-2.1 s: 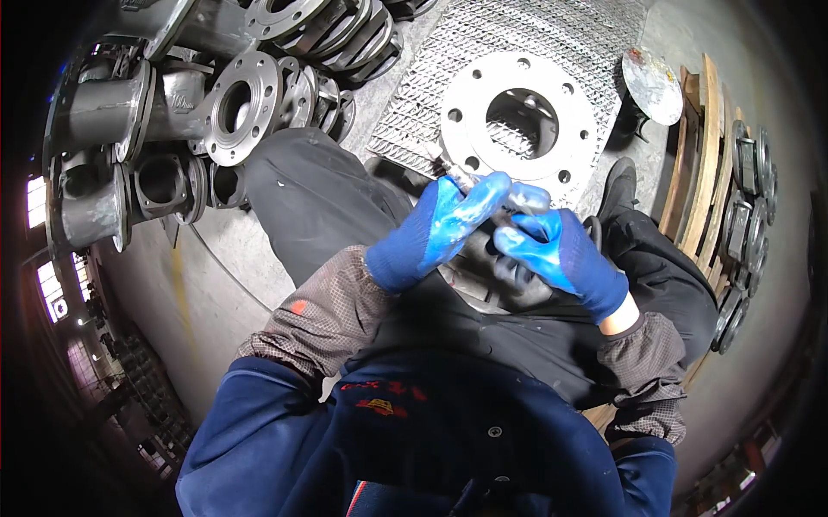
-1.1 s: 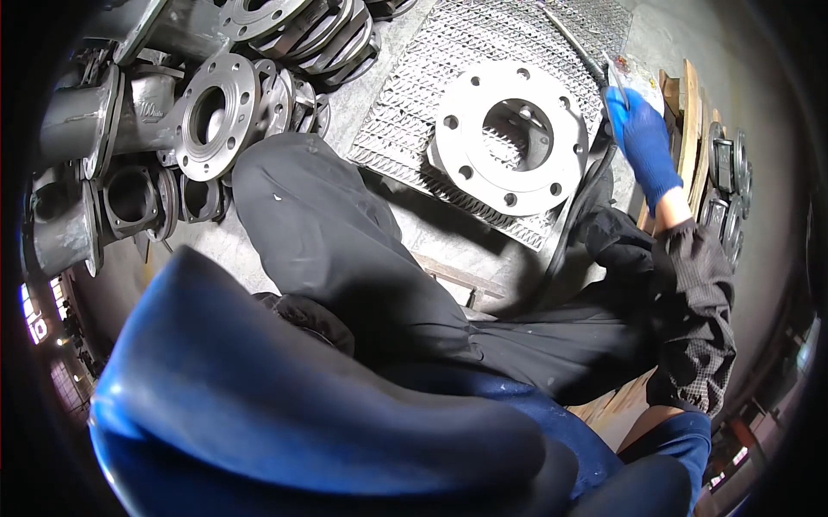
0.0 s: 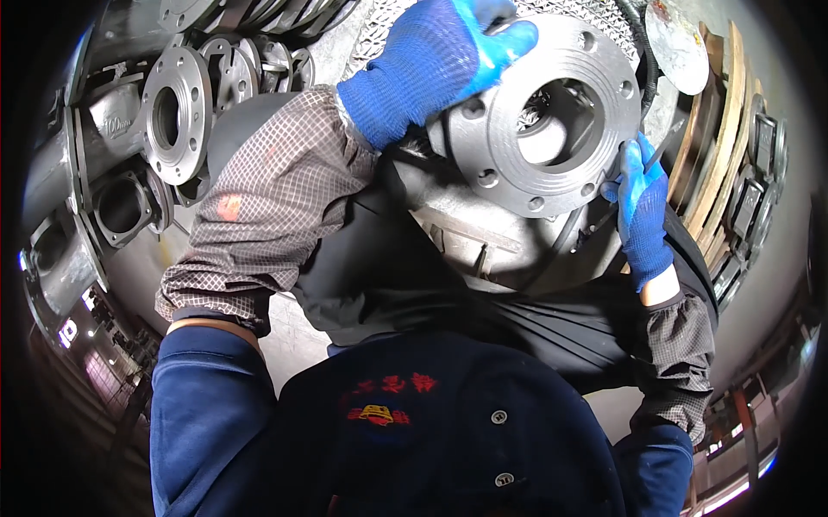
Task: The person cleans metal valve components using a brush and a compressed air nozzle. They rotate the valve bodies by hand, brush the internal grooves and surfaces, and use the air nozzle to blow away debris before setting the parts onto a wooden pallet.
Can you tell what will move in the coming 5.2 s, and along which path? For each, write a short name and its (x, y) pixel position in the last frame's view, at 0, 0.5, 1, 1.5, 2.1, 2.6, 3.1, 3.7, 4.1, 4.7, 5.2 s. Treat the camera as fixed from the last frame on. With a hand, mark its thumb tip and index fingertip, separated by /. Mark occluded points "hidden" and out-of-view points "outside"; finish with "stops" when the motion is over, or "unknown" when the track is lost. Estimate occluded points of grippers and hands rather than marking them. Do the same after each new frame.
flanged metal valve body: (541, 116) (556, 131) (474, 85) (676, 219) (717, 264) stops
flanged metal valve body: (188, 111) (188, 111) (188, 111) (188, 111) (188, 111) (188, 111) (188, 111) (188, 111) (172, 124) (222, 77) (450, 65)
long flat metal scraper: (643, 171) (591, 229) hidden hidden hidden (693, 293) (668, 289) hidden hidden hidden (499, 195)
left hand: (522, 42)/(515, 16) (540, 60)/(523, 40) (410, 49)/(413, 41) (697, 173)/(688, 149) (705, 275)/(709, 259) (641, 234)/(649, 221) (621, 199)/(616, 191) (458, 139)/(456, 109) (202, 63)/(169, 61) (227, 74)/(191, 50) (488, 121)/(487, 46)
right hand: (631, 139)/(622, 128) (633, 146)/(614, 146) (567, 76)/(563, 88) (711, 246)/(695, 244) (709, 293)/(711, 296) (696, 287)/(697, 296) (686, 280)/(678, 272) (788, 275)/(804, 257) (489, 20)/outside (213, 61)/(219, 60) (485, 96)/(490, 92)

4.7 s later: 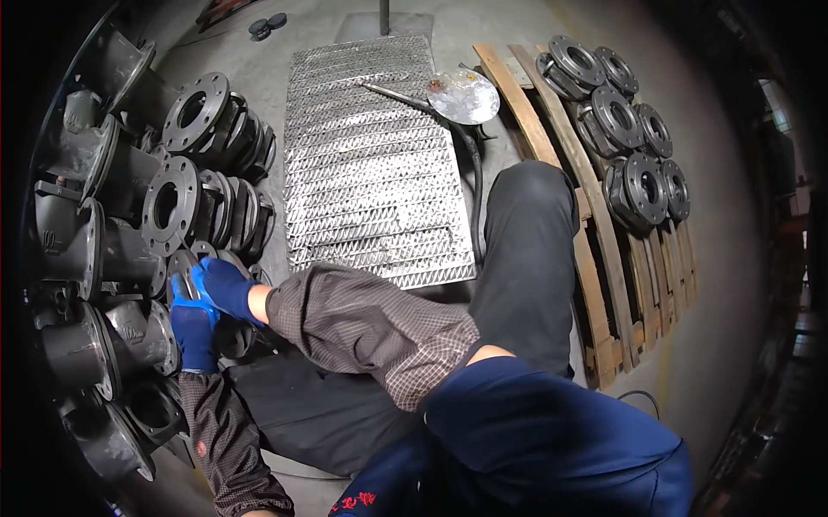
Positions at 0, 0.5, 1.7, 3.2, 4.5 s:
flanged metal valve body: (207, 291) (341, 226) (385, 218) (368, 228) (382, 229)
long flat metal scraper: hidden (431, 290) (485, 220) (462, 215) (469, 232)
left hand: (210, 287)/(178, 273) (380, 244)/(349, 199) (328, 204)/(327, 217) (312, 219)/(304, 230) (354, 205)/(344, 220)
right hand: (197, 280)/(201, 279) (374, 232)/(378, 227) (442, 173)/(446, 187) (419, 183)/(420, 184) (436, 197)/(428, 202)

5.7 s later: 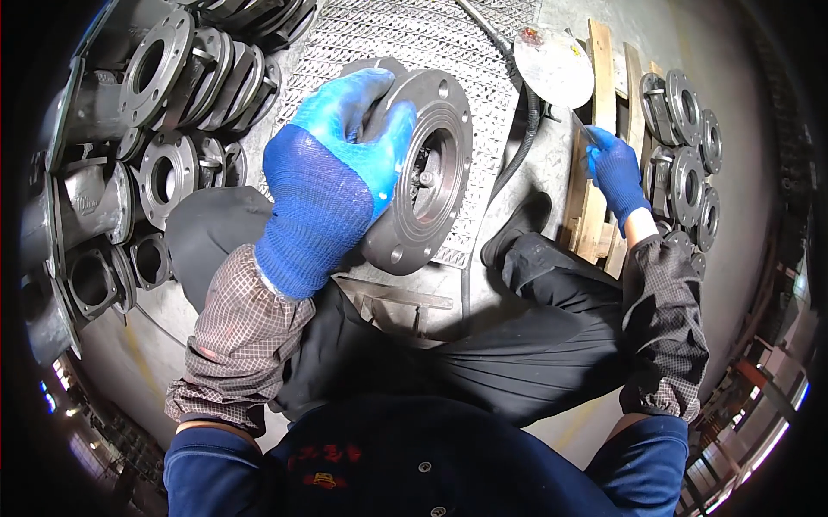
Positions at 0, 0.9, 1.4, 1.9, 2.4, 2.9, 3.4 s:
flanged metal valve body: (408, 165) (407, 164) (398, 181) (408, 185) (409, 192) (414, 190) (425, 178)
long flat metal scraper: (590, 137) (586, 134) (522, 168) (541, 184) (544, 183) (532, 165) (479, 212)
left hand: (402, 113)/(382, 85) (392, 112)/(377, 81) (396, 128)/(398, 83) (374, 155)/(366, 155) (388, 133)/(380, 135) (385, 153)/(375, 157) (386, 136)/(380, 139)
right hand: (592, 145)/(586, 132) (585, 134)/(575, 123) (537, 180)/(502, 152) (505, 178)/(467, 159) (504, 180)/(479, 160) (530, 167)/(502, 142) (448, 154)/(488, 138)

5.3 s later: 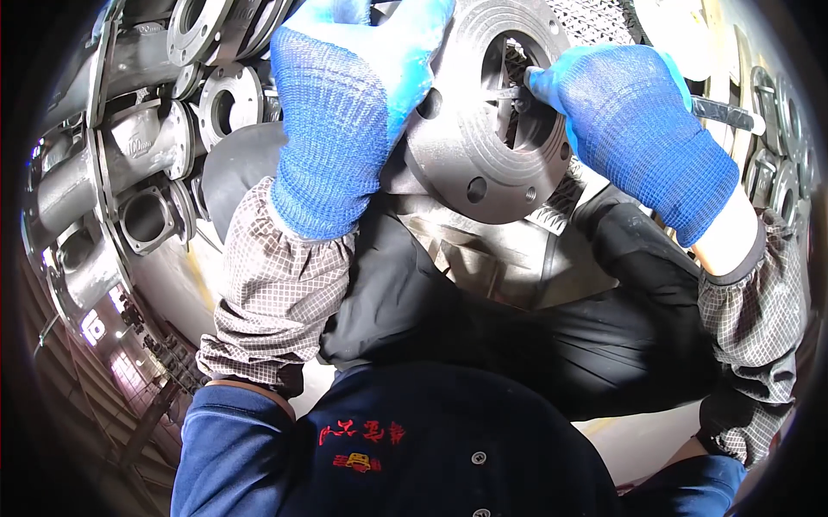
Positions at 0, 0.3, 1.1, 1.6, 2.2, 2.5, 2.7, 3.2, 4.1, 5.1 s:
flanged metal valve body: (489, 110) (492, 110) (473, 110) (510, 120) (506, 139) (521, 149) (500, 144) (499, 144) (507, 157) (519, 159)
long flat metal scraper: (621, 101) (626, 88) (625, 94) (624, 20) (626, 48) (626, 59) (611, 54) (656, 125) (632, 212) (636, 211)
left hand: outside outside outside (495, 16)/outside (468, 36)/(461, 34) (512, 136)/(490, 122) (561, 223)/(537, 153) (514, 253)/(496, 190) (512, 238)/(515, 168) (404, 47)/(421, 57)
right hand: (570, 94)/(549, 83) (567, 102)/(546, 90) (633, 98)/(596, 84) outside (559, 46)/(555, 40) (589, 66)/(579, 55) (579, 68)/(570, 56) (626, 110)/(614, 100) (605, 212)/(612, 177) (614, 214)/(615, 175)

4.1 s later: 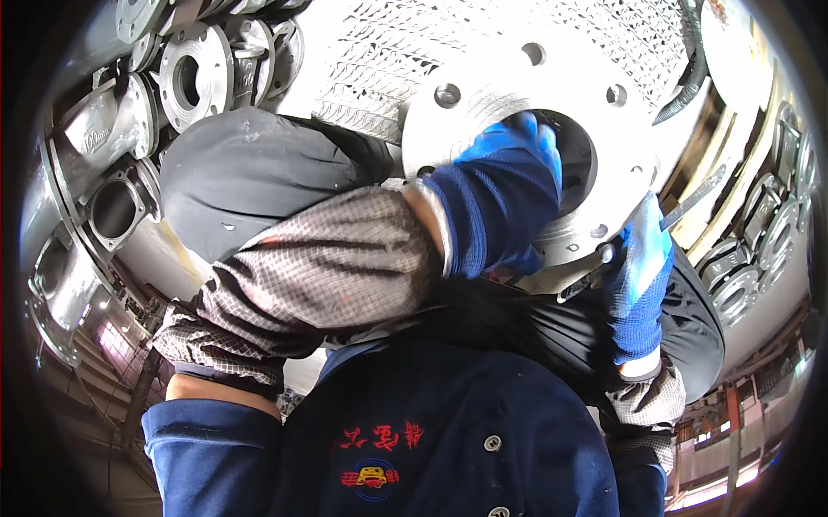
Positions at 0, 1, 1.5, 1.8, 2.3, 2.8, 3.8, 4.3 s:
flanged metal valve body: (530, 149) (539, 145) (501, 133) (476, 109) (413, 117) (398, 57) (441, 130) (406, 112)
long flat metal scraper: (649, 233) (652, 228) (681, 239) (674, 217) (645, 157) (569, 108) (583, 142) (569, 109)
left hand: (528, 238)/(538, 162) (466, 37)/(475, 45) (397, 89)/(392, 50) (408, 77)/(418, 58) (459, 209)/(363, 49) (335, 60)/outside (317, 50)/(394, 7) (253, 20)/outside
right hand: (624, 228)/(636, 191) (630, 227)/(637, 184) (640, 203)/(628, 166) (624, 171)/(598, 121) (586, 112)/(521, 56) (544, 66)/(507, 41) (545, 116)/(526, 93) (536, 62)/(500, 66)

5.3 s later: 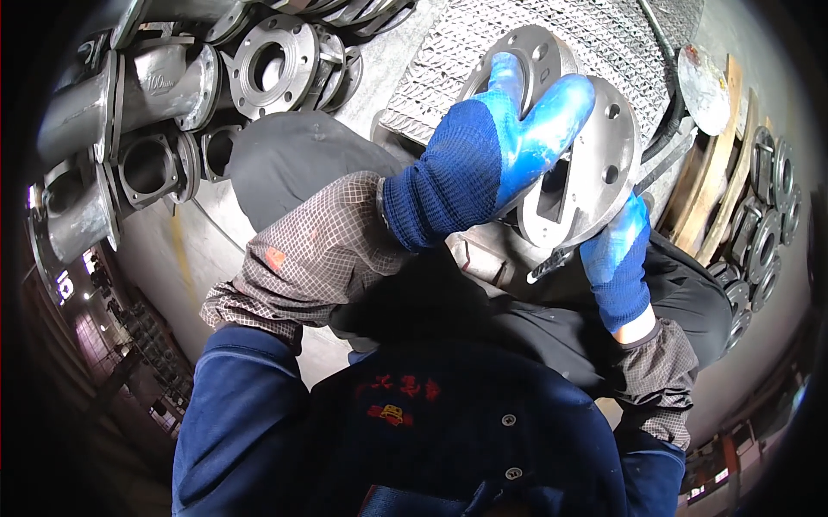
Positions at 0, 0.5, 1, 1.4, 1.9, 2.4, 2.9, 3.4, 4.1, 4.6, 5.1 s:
flanged metal valve body: (559, 142) (568, 133) (562, 106) (533, 69) (530, 65) (536, 70) (534, 68) (533, 68) (532, 68) (541, 69) (521, 66)
long flat metal scraper: (618, 200) (626, 194) (635, 137) (616, 95) (650, 100) (633, 87) (622, 83) (628, 84) (663, 85) (633, 13) (604, 105)
left hand: (570, 118)/(541, 75) (591, 95)/(579, 78) (557, 63)/(570, 14) outside outside outside outside/(504, 3) outside outside/(517, 3) outside (452, 6)/(489, 9)
right hand: (585, 194)/(599, 168) (596, 180)/(605, 151) (611, 101)/(602, 79) (611, 56)/(583, 51) (663, 78)/(652, 50) (648, 120)/(637, 68) (633, 111)/(617, 52) (642, 103)/(619, 47) (659, 103)/(635, 30) outside (597, 74)/(580, 60)

